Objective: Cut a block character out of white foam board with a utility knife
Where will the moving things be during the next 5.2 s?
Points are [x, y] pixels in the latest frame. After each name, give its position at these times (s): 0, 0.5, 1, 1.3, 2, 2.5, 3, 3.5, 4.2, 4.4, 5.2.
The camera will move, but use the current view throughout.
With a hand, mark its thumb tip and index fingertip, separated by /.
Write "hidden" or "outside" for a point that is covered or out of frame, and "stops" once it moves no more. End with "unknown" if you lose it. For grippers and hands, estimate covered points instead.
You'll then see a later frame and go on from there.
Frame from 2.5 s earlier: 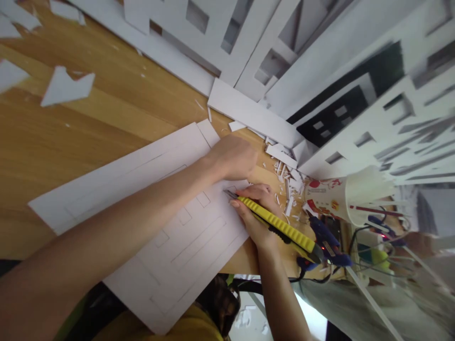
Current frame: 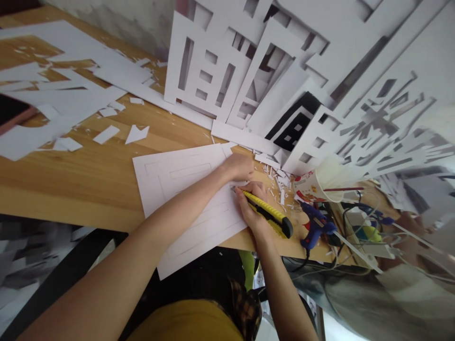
yellow and black utility knife: [266, 210] [268, 209] [266, 204] [266, 204] [275, 210] [269, 202] [264, 207] [269, 208] [265, 205] [269, 203] [271, 200]

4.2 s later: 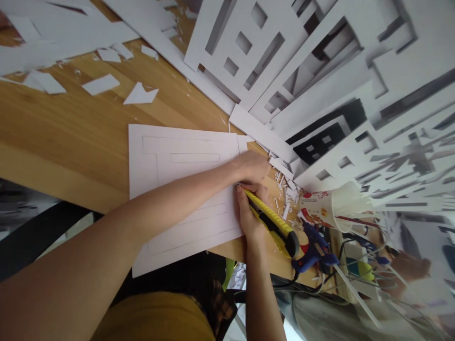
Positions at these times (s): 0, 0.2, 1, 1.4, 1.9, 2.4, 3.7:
yellow and black utility knife: [271, 220] [276, 220] [281, 217] [278, 217] [272, 229] [271, 232] [269, 245]
right hand: [240, 189]/[240, 192] [241, 189]/[241, 194] [243, 192]/[246, 194] [278, 200]/[273, 220] [270, 217]/[266, 235] [266, 222]/[264, 239] [263, 241]/[260, 255]

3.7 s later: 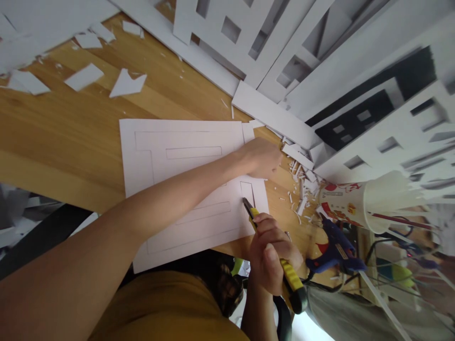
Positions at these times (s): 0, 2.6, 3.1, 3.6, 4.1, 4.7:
yellow and black utility knife: [274, 251] hidden [287, 285] [305, 321] outside [396, 324]
white foam board with pencilled character: [189, 189] [186, 187] [186, 186] [185, 187] [202, 184] [268, 298]
left hand: [269, 165]/[264, 168] [269, 165]/[264, 167] [271, 166]/[262, 168] [272, 166]/[257, 167] [285, 132]/[261, 138] unknown

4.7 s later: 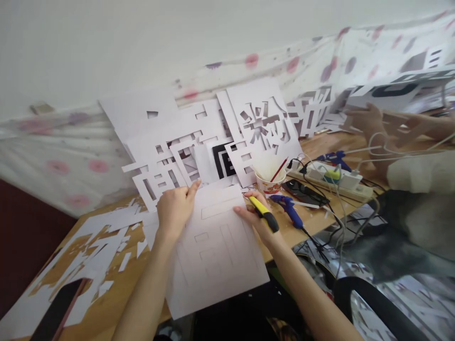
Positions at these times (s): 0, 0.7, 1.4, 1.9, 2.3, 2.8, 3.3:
yellow and black utility knife: [262, 211] [263, 206] [242, 215] [234, 204] [275, 211] [269, 218] hidden
white foam board with pencilled character: [212, 248] [207, 265] [206, 257] [205, 250] [211, 259] [211, 265] [186, 272]
left hand: [198, 182]/[187, 205] [203, 224]/[199, 220] [210, 224]/[205, 214] [212, 204]/[208, 200] [212, 213]/[211, 210] [214, 197]/[208, 208] [200, 203]/[199, 211]
right hand: [236, 208]/[246, 199] [227, 200]/[235, 191] [215, 216]/[225, 202] [219, 197]/[226, 194] [258, 198]/[246, 198] [260, 208]/[247, 210] unknown

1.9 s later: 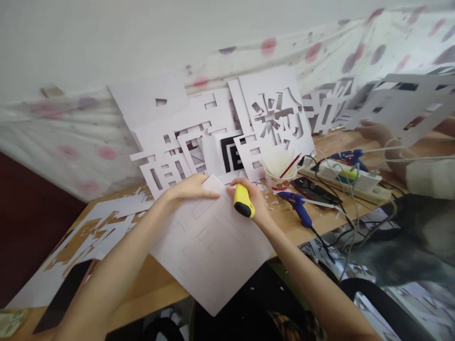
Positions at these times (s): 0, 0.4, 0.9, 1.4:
yellow and black utility knife: [242, 199] [286, 208] [278, 216] hidden
white foam board with pencilled character: [212, 242] [215, 252] [214, 256] [190, 261]
left hand: [220, 197]/[215, 193] [217, 207]/[217, 204] [220, 191]/[213, 201] [206, 195]/[204, 203]
right hand: [228, 190]/[234, 188] [268, 193]/[255, 193] [269, 204]/[255, 206] unknown

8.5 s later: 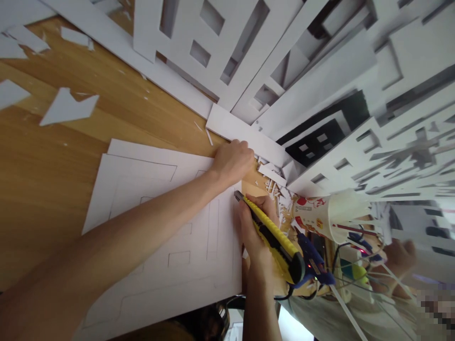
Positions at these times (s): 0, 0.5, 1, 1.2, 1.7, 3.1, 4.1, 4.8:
yellow and black utility knife: hidden hidden [274, 238] [274, 242] hidden [271, 249] [271, 249] [267, 247]
left hand: [248, 157]/[245, 160] [259, 178]/[249, 177] [257, 176]/[249, 176] stops

